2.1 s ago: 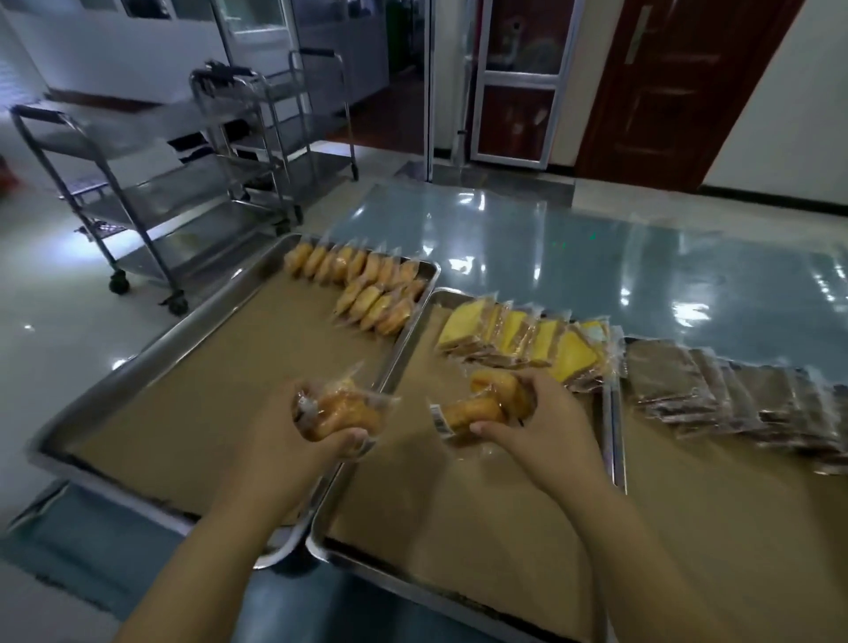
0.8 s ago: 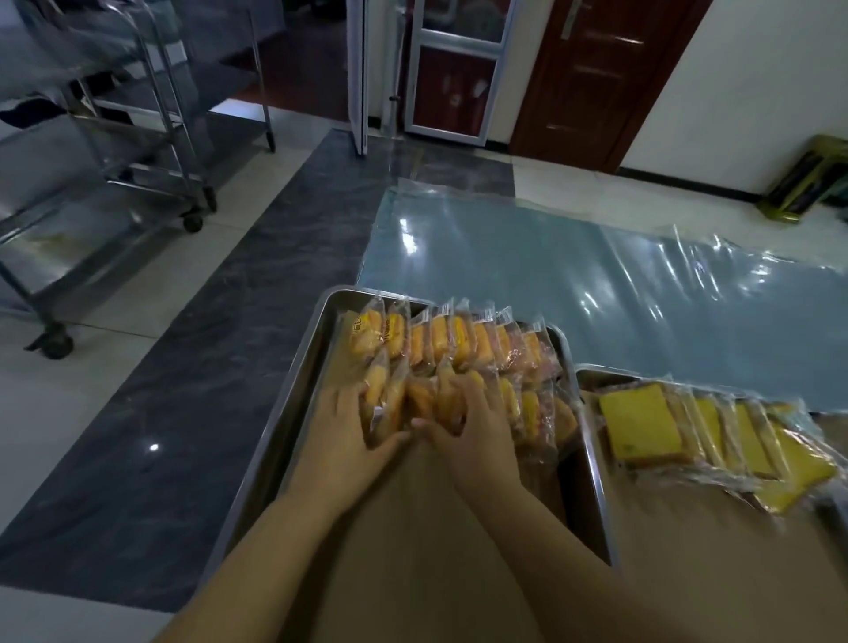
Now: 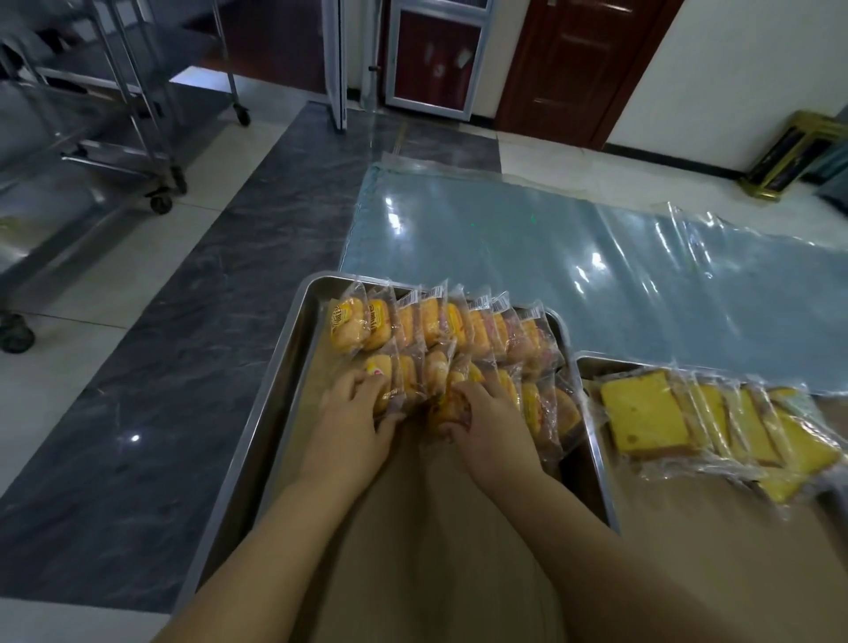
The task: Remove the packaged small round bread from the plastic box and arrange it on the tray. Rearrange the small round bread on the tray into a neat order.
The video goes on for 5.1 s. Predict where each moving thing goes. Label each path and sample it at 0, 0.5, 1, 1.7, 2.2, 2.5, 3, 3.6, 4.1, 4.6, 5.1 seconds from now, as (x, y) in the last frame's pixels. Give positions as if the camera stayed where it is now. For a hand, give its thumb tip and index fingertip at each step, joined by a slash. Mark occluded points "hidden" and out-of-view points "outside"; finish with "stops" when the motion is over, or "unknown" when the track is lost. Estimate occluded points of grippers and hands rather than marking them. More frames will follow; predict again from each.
left hand: (401, 405)/(387, 368) (435, 473)/(419, 417) outside/(847, 628) outside outside outside outside outside outside outside outside
right hand: (442, 415)/(451, 375) (526, 476)/(535, 455) outside outside outside outside outside outside outside outside outside

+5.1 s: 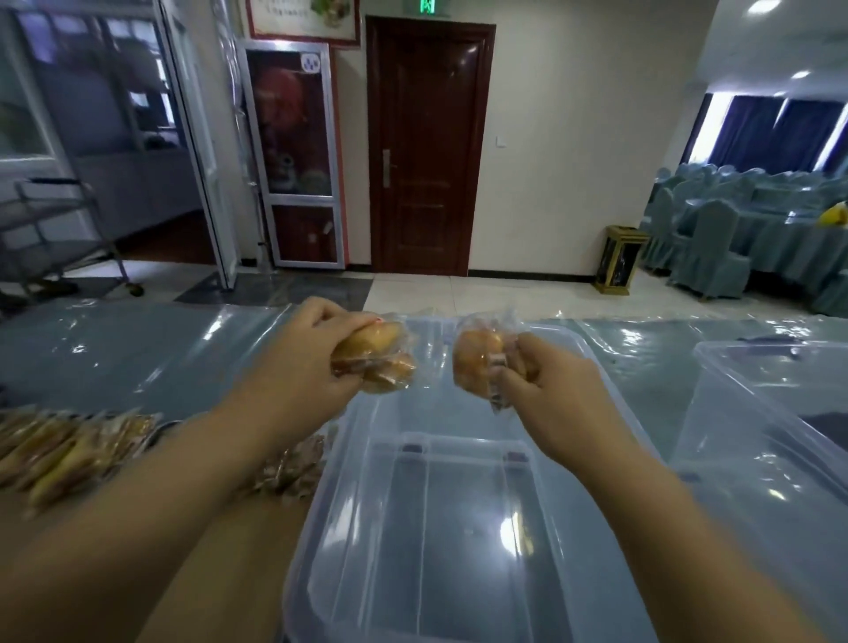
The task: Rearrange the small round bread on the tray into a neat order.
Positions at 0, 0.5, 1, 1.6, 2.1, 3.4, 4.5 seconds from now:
wrapped small round bread: (367, 342) outside outside outside outside outside outside
wrapped small round bread: (386, 374) (18, 524) outside outside outside outside outside
wrapped small round bread: (473, 361) (48, 509) outside outside outside outside outside
wrapped small round bread: (500, 358) (69, 487) hidden hidden hidden outside outside
left hand: (363, 371)/(381, 309) outside outside outside outside outside outside
right hand: (494, 365)/(496, 368) (84, 525)/(70, 569) outside outside outside outside outside

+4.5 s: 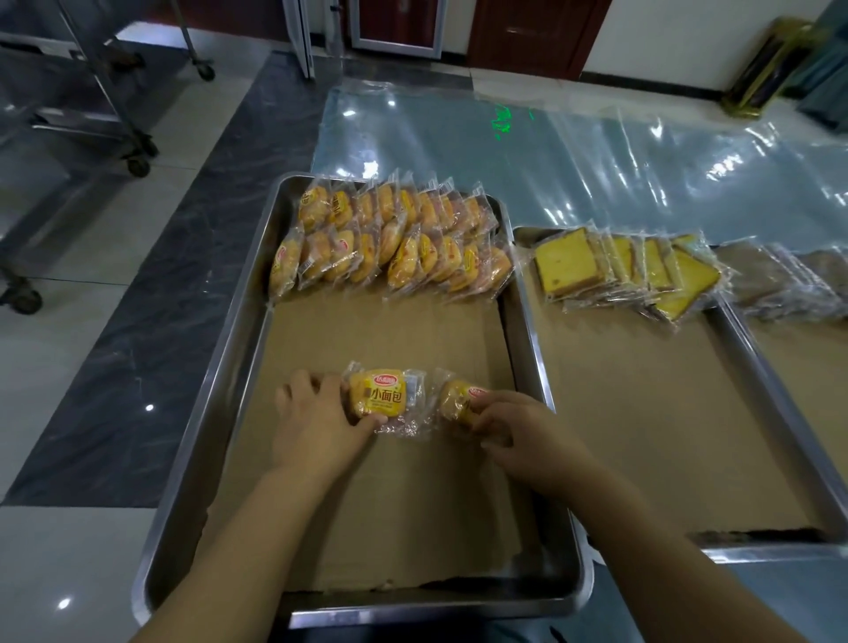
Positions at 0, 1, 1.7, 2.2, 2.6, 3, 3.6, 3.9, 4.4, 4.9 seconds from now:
wrapped small round bread: (285, 264) (285, 264) (285, 264) (285, 264) (288, 259) (294, 287) (310, 367) (315, 394) (309, 463) (285, 531)
wrapped small round bread: (317, 256) (317, 256) (317, 256) (317, 256) (317, 256) (322, 246) (411, 355) (423, 391) (437, 404) (475, 450)
wrapped small round bread: (379, 394) (392, 496) (390, 528) stops
wrapped small round bread: (460, 402) (484, 504) (498, 533) stops
left hand: (382, 412)/(342, 385) (409, 534)/(410, 469) (398, 478)/(392, 438) (295, 308)/(279, 272) (301, 286)/(285, 264) (301, 320)/(295, 314) (326, 387)/(325, 364) (333, 410)/(329, 380) (332, 480)/(329, 431) (311, 559)/(311, 500)
right hand: (484, 442)/(472, 428) (478, 529)/(467, 467) (470, 471)/(461, 430) (364, 296)/(373, 288) (319, 246)/(343, 246) (335, 249)/(337, 244) (437, 368)/(433, 370) (446, 422)/(436, 400) (423, 417)/(428, 383) (461, 469)/(470, 431)

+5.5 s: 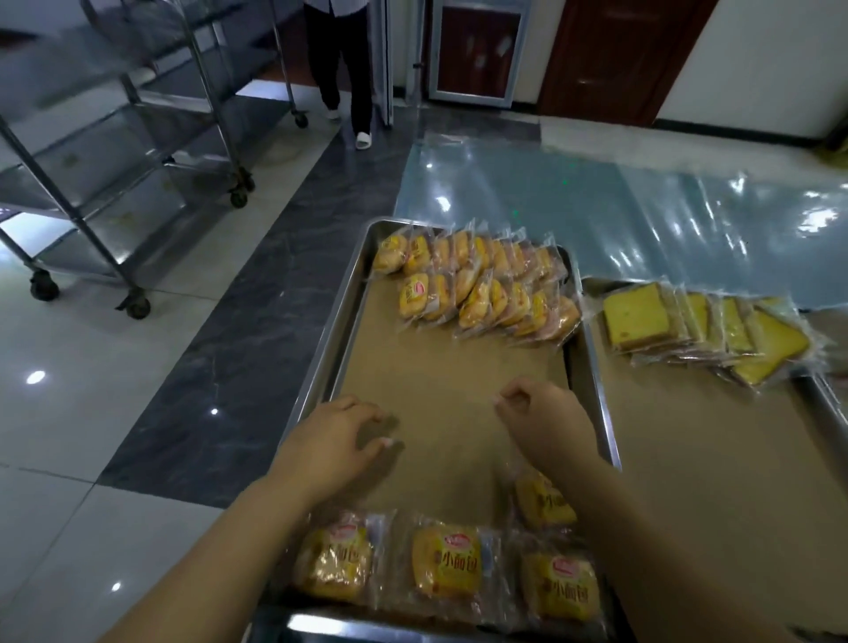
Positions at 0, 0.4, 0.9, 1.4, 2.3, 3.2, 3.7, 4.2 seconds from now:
wrapped small round bread: (413, 294) (413, 294) (390, 311) (381, 363) (373, 420) (345, 489) stops
wrapped small round bread: (439, 297) (439, 297) (435, 299) (441, 376) (451, 423) (457, 486) stops
wrapped small round bread: (466, 284) (466, 284) (466, 284) (466, 284) (466, 284) (466, 284) (460, 285) (432, 309)
wrapped small round bread: (474, 305) (474, 305) (474, 305) (474, 305) (474, 305) (474, 305) (474, 305) (471, 333)
left hand: (391, 438)/(390, 410) (407, 321)/(414, 290) (408, 335)/(407, 308) (391, 375)/(388, 356) (385, 436)/(391, 396) (414, 392)/(406, 368) (468, 297)/(459, 268) (420, 284)/(427, 282)
right hand: (495, 399)/(499, 402) (454, 315)/(466, 323) (446, 313)/(444, 319) (441, 409)/(460, 436) (429, 440)/(443, 405) (463, 393)/(476, 369) (478, 306)/(492, 314) (485, 340)/(481, 344)

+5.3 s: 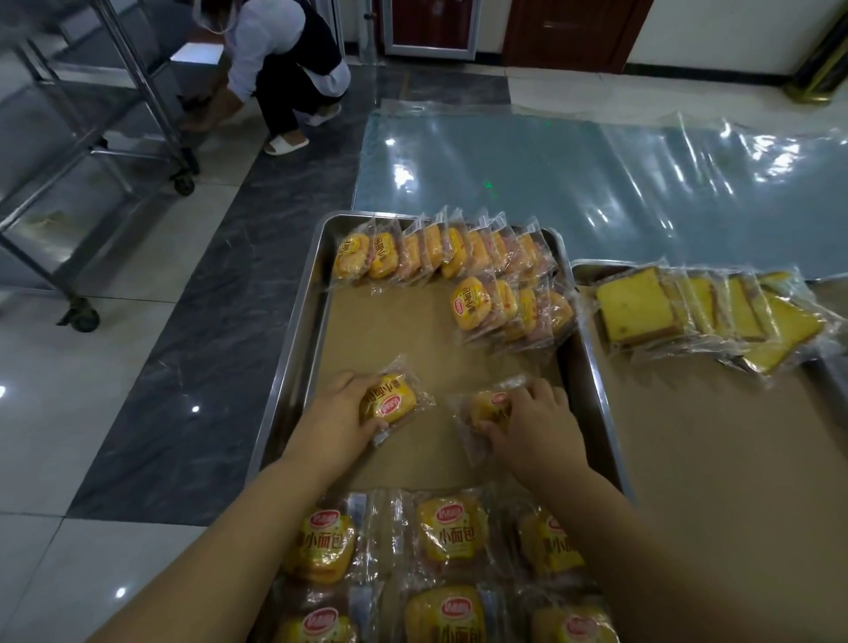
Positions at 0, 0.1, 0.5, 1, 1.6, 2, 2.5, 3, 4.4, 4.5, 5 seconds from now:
wrapped small round bread: (390, 399) (404, 403) (439, 422) (450, 435) (444, 453) stops
wrapped small round bread: (492, 410) (506, 414) (525, 429) (519, 437) (539, 460) stops
wrapped small round bread: (470, 302) (470, 302) (470, 302) (470, 302) (470, 302) (476, 294) (424, 327) (366, 371) (358, 409) (358, 416) (352, 441)
wrapped small round bread: (501, 304) (501, 304) (501, 304) (501, 304) (501, 304) (504, 298) (492, 311) (452, 357) (511, 395) (517, 396) (526, 404)
left hand: (385, 417)/(384, 368) (395, 421)/(399, 377) (449, 416)/(435, 387) (463, 446)/(453, 411) (471, 395)/(457, 363) (493, 325)/(486, 283) (425, 366)/(436, 338) (356, 399)/(372, 364) (402, 436)/(386, 389) (396, 442)/(385, 397) (385, 441)/(380, 412)
right hand: (481, 417)/(505, 387) (498, 422)/(522, 396) (517, 438)/(550, 412) (512, 450)/(517, 413) (526, 387)/(535, 357) (510, 327)/(506, 305) (502, 332)/(504, 318) (444, 373)/(449, 361) (510, 406)/(501, 371) (522, 407)/(509, 373) (542, 408)/(522, 374)

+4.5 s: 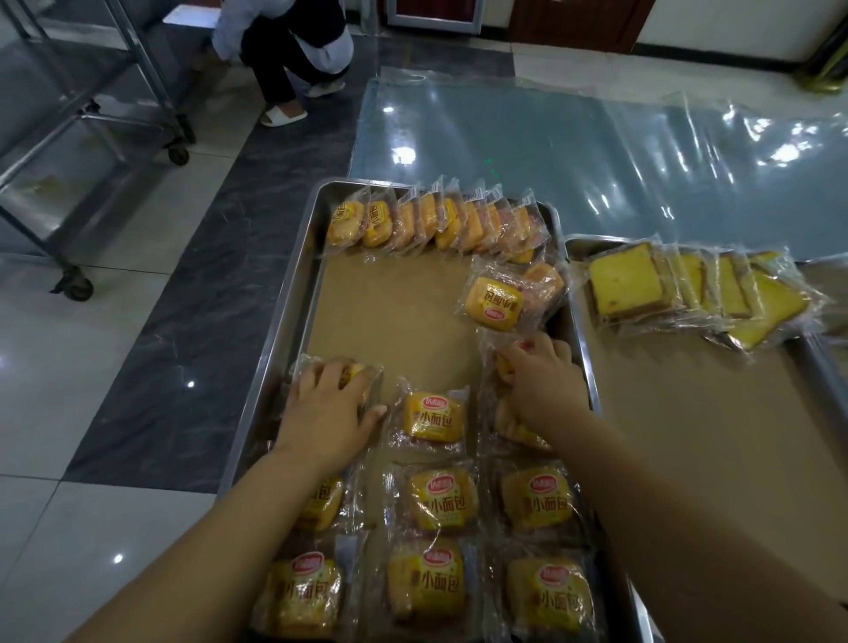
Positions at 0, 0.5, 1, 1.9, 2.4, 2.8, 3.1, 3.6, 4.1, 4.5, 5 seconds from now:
wrapped small round bread: (348, 379) (342, 402) (341, 409) (339, 422) (339, 422) (339, 422) (339, 422) (339, 422) (339, 422) (339, 422) hidden
wrapped small round bread: (505, 363) (513, 370) (523, 363) (523, 363) (523, 363) (523, 363) (523, 363) (523, 363) (523, 363) hidden hidden
wrapped small round bread: (494, 302) (494, 302) (494, 307) (370, 306) (373, 302) (367, 302) (363, 309) (356, 318) (349, 351) (343, 357) (343, 357)
wrapped small round bread: (541, 285) (541, 285) (542, 283) (470, 298) (476, 276) (460, 291) (425, 300) (418, 306) (423, 351) (437, 352) (437, 352)
left hand: (384, 403)/(375, 360) (374, 401)/(369, 374) (473, 333)/(501, 292) (384, 322)/(391, 295) (378, 321)/(388, 292) (362, 320)/(379, 292) (378, 316)/(375, 299) (368, 329)/(365, 302) (367, 365)/(363, 334) (355, 298)/(347, 279) (358, 230)/(357, 203)
right hand: (509, 374)/(498, 341) (528, 375)/(510, 342) (559, 282)/(564, 257) (473, 292)/(478, 300) (494, 273)/(489, 279) (477, 276)/(480, 287) (437, 295)/(462, 327) (405, 319)/(427, 289) (401, 364)/(414, 331) (407, 271)/(419, 242) (394, 244)/(381, 226)

